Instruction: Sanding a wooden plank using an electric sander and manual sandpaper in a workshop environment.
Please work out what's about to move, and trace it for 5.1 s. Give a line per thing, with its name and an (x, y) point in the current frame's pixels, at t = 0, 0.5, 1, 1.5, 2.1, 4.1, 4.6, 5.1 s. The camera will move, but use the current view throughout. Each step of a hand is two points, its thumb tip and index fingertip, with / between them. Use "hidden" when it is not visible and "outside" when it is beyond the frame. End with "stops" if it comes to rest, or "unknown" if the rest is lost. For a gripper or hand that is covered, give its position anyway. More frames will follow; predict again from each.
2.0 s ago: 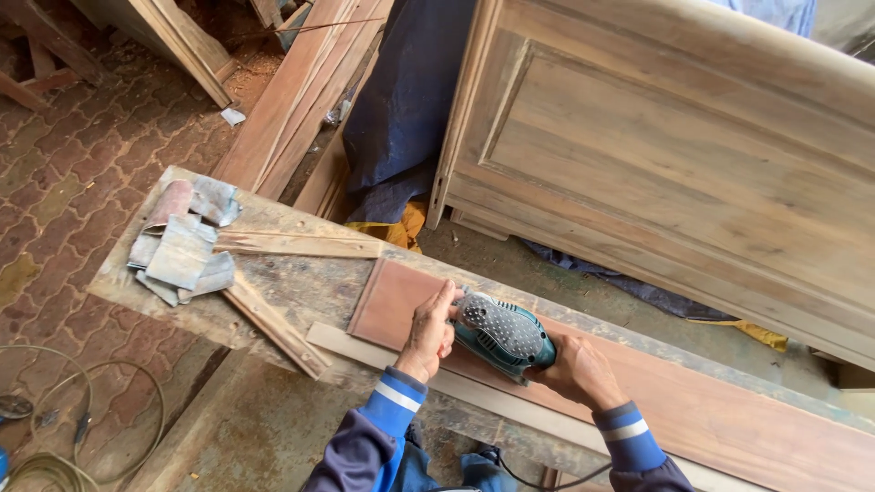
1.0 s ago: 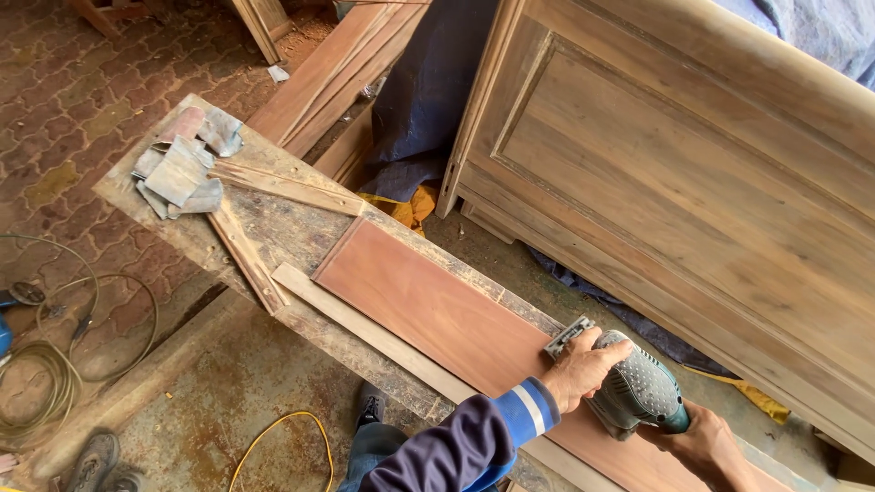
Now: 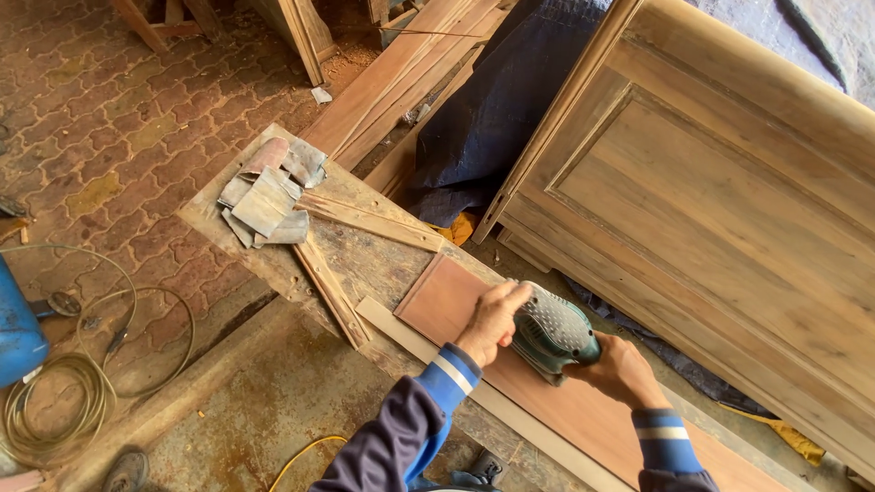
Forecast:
teal electric sander: (552, 329) (470, 276) (451, 281) (538, 348) (750, 459) hidden hidden hidden
left hand: (527, 285)/(521, 282) (438, 231)/(441, 232) (414, 239)/(425, 239) (509, 303)/(509, 298) (751, 407)/(721, 390) (319, 297)/(275, 298) (274, 241)/(252, 194) (248, 219)/(254, 201)
right hand: (567, 371)/(579, 355) (487, 314)/(502, 296) (469, 317)/(483, 293) (552, 390)/(561, 357) outside/(761, 488) unknown

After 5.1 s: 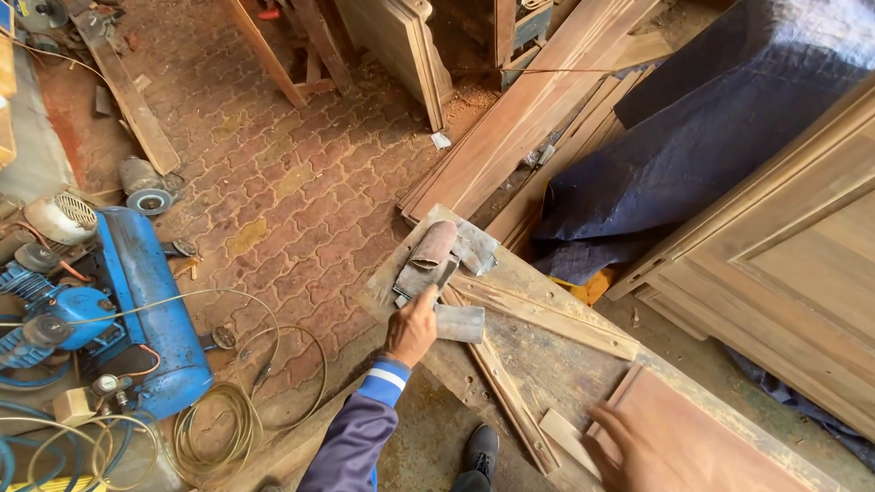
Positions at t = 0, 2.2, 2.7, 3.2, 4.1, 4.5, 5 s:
pale folded sandpaper square: (435, 279) (549, 381) outside (744, 481) (612, 395) (696, 451) outside
left hand: (430, 309)/(436, 289) (546, 413)/(544, 382) outside (712, 488)/(737, 450) (649, 450)/(657, 409) outside/(750, 471) outside

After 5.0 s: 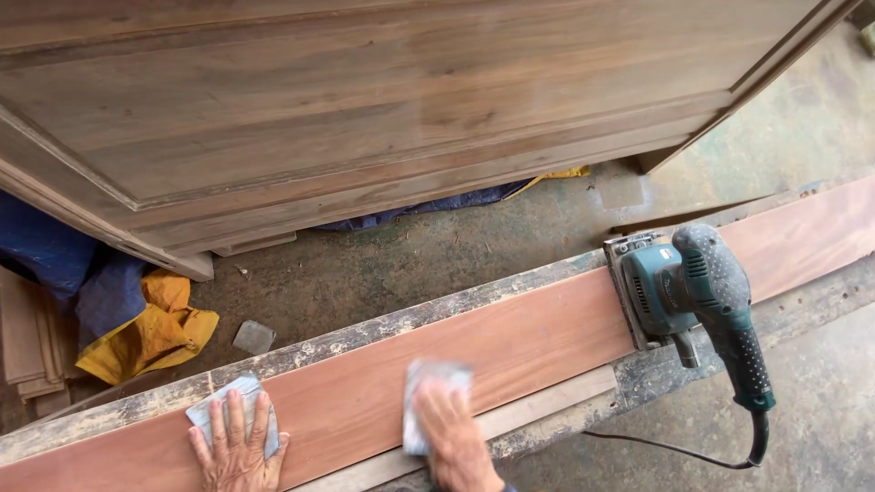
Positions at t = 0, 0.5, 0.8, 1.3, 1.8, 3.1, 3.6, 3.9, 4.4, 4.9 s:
pale folded sandpaper square: (232, 418) (230, 415) (230, 415) (412, 392) (555, 369) (266, 415) (363, 398) (546, 365) (44, 485) (59, 484)
worn gray sandpaper piece: (436, 405) (537, 386) (543, 393) (601, 342) (614, 343) (432, 359) (579, 373) (602, 360) (325, 402) (211, 441)
left hand: (290, 442)/(266, 400) (282, 440)/(260, 398) (284, 441)/(259, 399) (442, 417)/(443, 379) (559, 411)/(580, 369) (302, 443)/(295, 397) (387, 432)/(398, 391) (549, 399)/(561, 360) (116, 465)/(66, 446) (134, 468)/(83, 446)
right hand: (451, 422)/(420, 396) (510, 422)/(503, 381) (520, 420)/(519, 385) (575, 352)/(586, 329) (590, 360)/(598, 334) (460, 358)/(455, 320) (565, 393)/(565, 361) (577, 374)/(589, 352) (337, 436)/(311, 395) (240, 464)/(206, 421)

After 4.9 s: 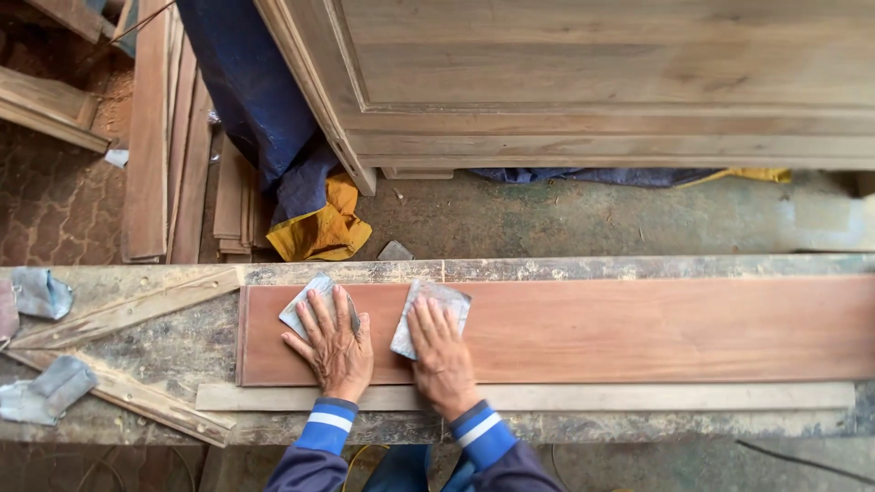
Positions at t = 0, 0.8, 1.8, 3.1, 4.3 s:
pale folded sandpaper square: (319, 312) (316, 313) (550, 321) (658, 335) (744, 312)
worn gray sandpaper piece: (431, 318) (725, 376) (835, 370) (839, 371) (844, 371)
left hand: (367, 319)/(336, 289) (364, 320)/(337, 289) (588, 347)/(587, 305) (684, 365)/(699, 323) (752, 352)/(785, 316)
right hand: (446, 346)/(435, 299) (662, 379)/(686, 354) (788, 376)/(819, 355) (796, 379)/(823, 355) (798, 379)/(827, 357)

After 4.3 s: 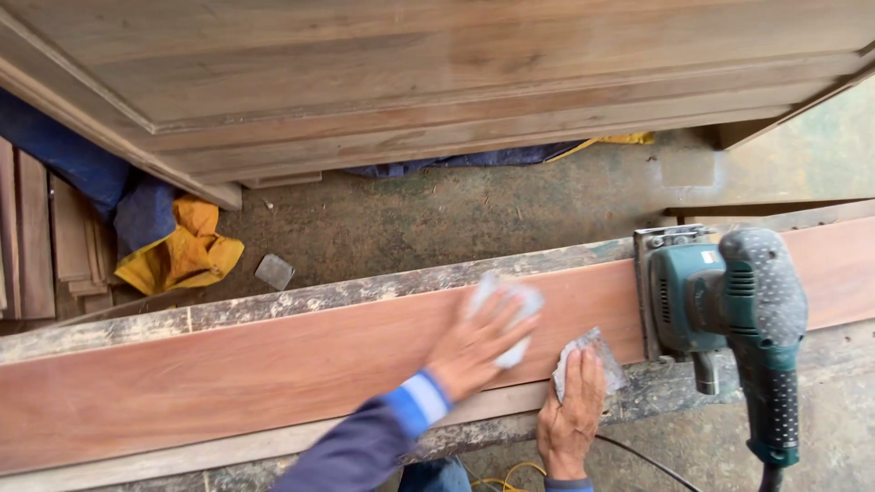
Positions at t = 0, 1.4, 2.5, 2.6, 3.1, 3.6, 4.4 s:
pale folded sandpaper square: (502, 317) (571, 337) (96, 396) (102, 394) outside (3, 375) (261, 332)
worn gray sandpaper piece: (588, 365) (622, 429) (295, 362) (397, 324) (172, 362) (361, 343) (364, 339)
left hand: (511, 356)/(533, 318) (573, 386)/(604, 345) (163, 391)/(120, 366) (170, 390)/(126, 364) (61, 371)/(12, 347) (73, 367)/(8, 346) (267, 346)/(246, 311)
right hand: (553, 377)/(574, 353) (630, 450)/(624, 433) (304, 399)/(274, 356) (345, 368)/(334, 324) (185, 396)/(141, 360) (342, 358)/(349, 333) (343, 357)/(349, 326)

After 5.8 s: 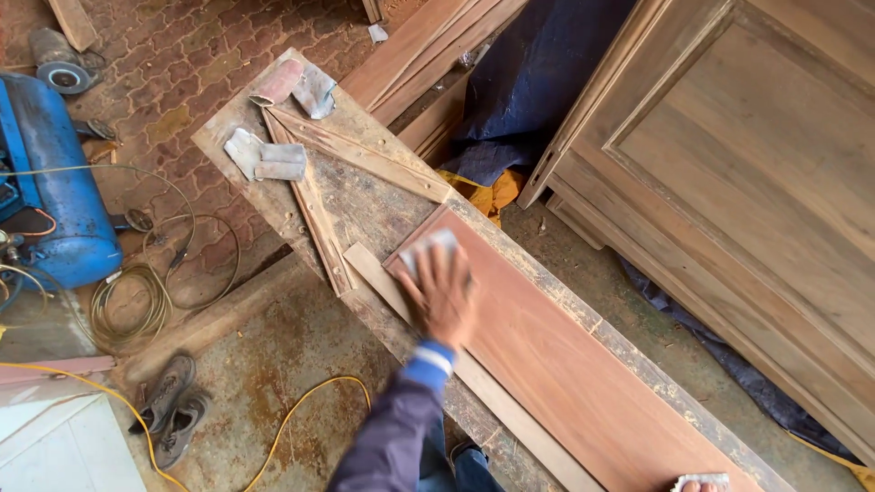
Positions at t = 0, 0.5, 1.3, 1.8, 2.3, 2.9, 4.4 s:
pale folded sandpaper square: (432, 260) (437, 232) outside outside (454, 261) (687, 428) outside
left hand: (480, 288)/(464, 256) (493, 265)/(481, 228) outside/(735, 490) outside (491, 299)/(487, 261) (700, 484)/(729, 450) outside

